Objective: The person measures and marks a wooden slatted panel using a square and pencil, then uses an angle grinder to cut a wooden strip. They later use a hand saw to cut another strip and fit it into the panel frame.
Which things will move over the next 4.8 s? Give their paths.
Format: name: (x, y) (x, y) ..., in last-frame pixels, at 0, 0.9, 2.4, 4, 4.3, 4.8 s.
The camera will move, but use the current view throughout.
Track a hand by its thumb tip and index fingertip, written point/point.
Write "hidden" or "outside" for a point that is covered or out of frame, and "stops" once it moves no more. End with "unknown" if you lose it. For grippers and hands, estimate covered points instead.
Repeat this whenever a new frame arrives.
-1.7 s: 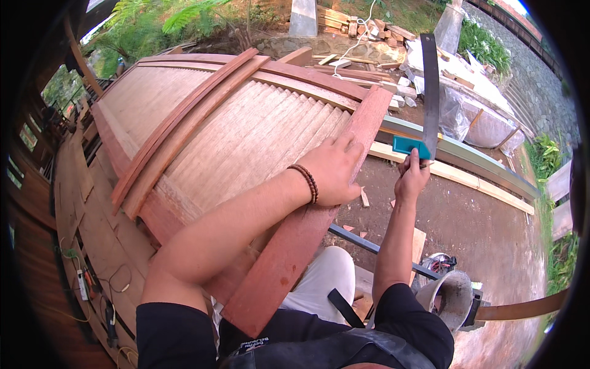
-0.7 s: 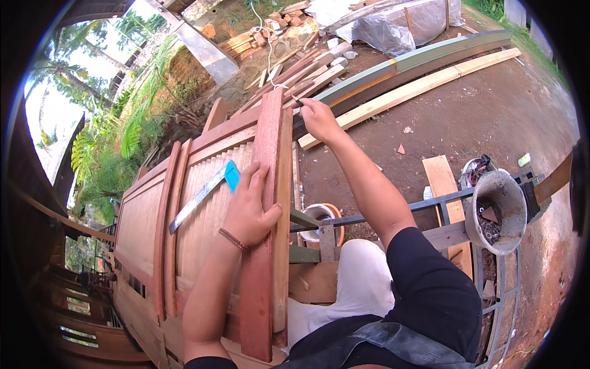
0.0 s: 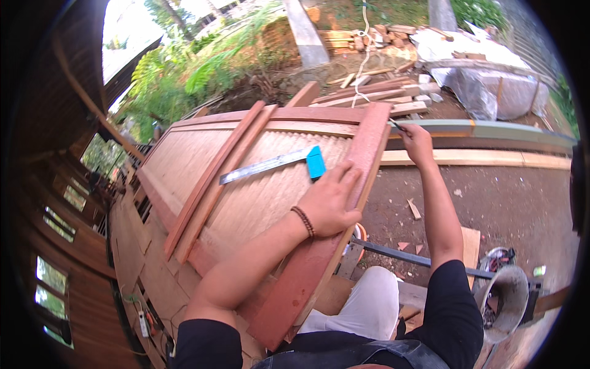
dark green pencil: (398, 126) (396, 122) (401, 130) (355, 324) (310, 346) hidden
dark reddish wooden plank: (336, 226) (339, 233) (338, 236) (328, 253) (332, 249) (356, 239)
left hand: (354, 210)/(354, 170) (361, 211)/(360, 170) (361, 210)/(360, 171) (366, 201)/(359, 171) (371, 195)/(360, 162) (382, 188)/(369, 158)
right hand: (401, 133)/(399, 126) (395, 123)/(391, 118) (403, 132)/(404, 129) (360, 321)/(359, 313) (318, 352)/(317, 347) (313, 335)/(310, 329)

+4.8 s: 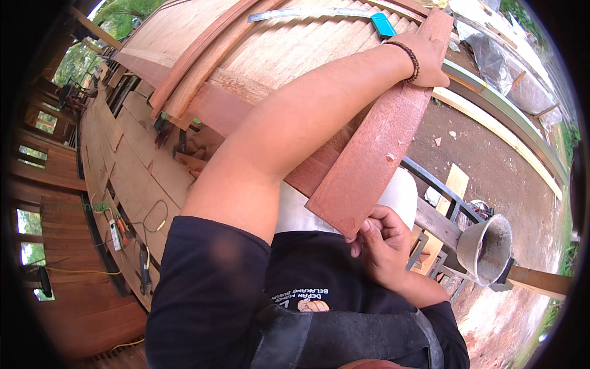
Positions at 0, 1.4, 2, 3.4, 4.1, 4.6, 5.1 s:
dark green pencil: hidden hidden (352, 228) hidden (394, 233) (465, 203) hidden
dark reddish wooden plank: (396, 120) (406, 115) (371, 114) (382, 109) (378, 105) (352, 70) (339, 68)
left hand: (442, 76)/(428, 46) (443, 78)/(431, 48) (437, 75)/(430, 44) (431, 79)/(424, 46) (429, 76)/(422, 44) (383, 40)/(374, 40) (353, 48)/(349, 52)
right hand: (364, 221)/(359, 213) (371, 215)/(358, 200) (361, 241)/(350, 224) (352, 217)/(339, 203) (402, 246)/(394, 233) (461, 225)/(460, 209) unknown

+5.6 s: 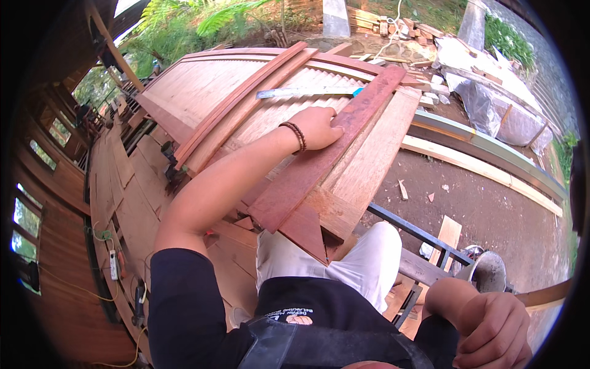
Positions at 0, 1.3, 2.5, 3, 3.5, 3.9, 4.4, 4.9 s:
dark reddish wooden plank: (330, 148) (347, 138) (233, 90) (103, 180) (114, 194) (106, 126) (161, 124) (177, 128)
lighter plank with mitered ends: (235, 233) (235, 233) (235, 233) (235, 233) (225, 239) (151, 178) (182, 133) (187, 127)
left hand: (340, 131)/(331, 118) (299, 184)/(296, 172) (123, 310)/(129, 312) (103, 171)/(110, 172) (112, 178)/(119, 181) (101, 128)/(114, 134) (136, 128)/(145, 108) (167, 130)/(177, 111)

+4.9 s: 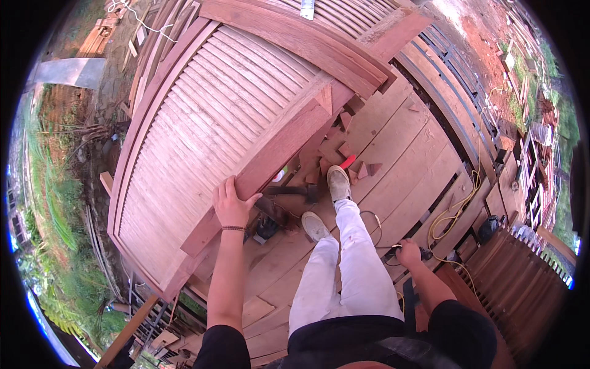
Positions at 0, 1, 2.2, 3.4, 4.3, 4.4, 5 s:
dark reddish wooden plank: (261, 171) (245, 183) (238, 126) (244, 149) (245, 192) stops
angle grinder: (409, 253) (412, 254) (412, 254) (403, 257) (377, 204) (382, 198) (387, 203)
left hand: (259, 193)/(233, 175) (262, 183)/(244, 167) (237, 171)/(211, 157) (245, 179)/(222, 167) (382, 253)/(370, 218) (391, 246)/(368, 212) (395, 244)/(379, 226)

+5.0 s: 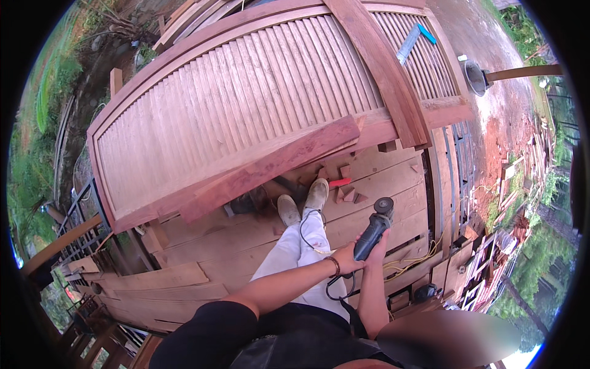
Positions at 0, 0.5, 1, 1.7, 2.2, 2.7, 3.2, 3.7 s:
dark reddish wooden plank: (269, 166) (270, 168) (288, 167) stops
angle grinder: (374, 230) (405, 215) (402, 197) (379, 182) (379, 182) (378, 181) (379, 175) (383, 169)
left hand: (365, 265)/(355, 246) (300, 170)/(284, 138) (326, 164)/(315, 135) (331, 167)/(322, 138) stops
right hand: (390, 230)/(368, 231) (401, 208)/(403, 209) (396, 193)/(401, 192) (373, 181)/(379, 180) (373, 181)/(379, 181) (372, 178)/(378, 178) (373, 173)/(379, 174) (376, 166)/(383, 167)

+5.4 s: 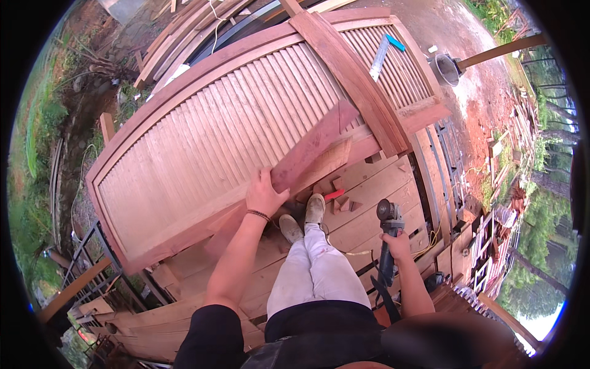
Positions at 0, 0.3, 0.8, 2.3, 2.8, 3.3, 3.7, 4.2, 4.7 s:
dark reddish wooden plank: (283, 175) (239, 142) (255, 146) (257, 139) stops
angle grinder: (390, 236) (377, 229) (375, 209) (373, 188) (369, 177) (365, 166) (367, 173) (372, 182) (380, 190)
left hand: (284, 189)/(268, 168) (237, 118)/(213, 137) (261, 130)/(227, 130) (301, 163)/(280, 133) (302, 163)/(281, 133) unknown
right hand: (381, 233)/(387, 230) (369, 231)/(373, 223) (365, 213)/(373, 203) (363, 192)/(368, 184) (358, 183)/(367, 174) (357, 171)/(363, 168) (355, 177)/(363, 172) (360, 186)/(370, 179) (369, 195)/(377, 184)

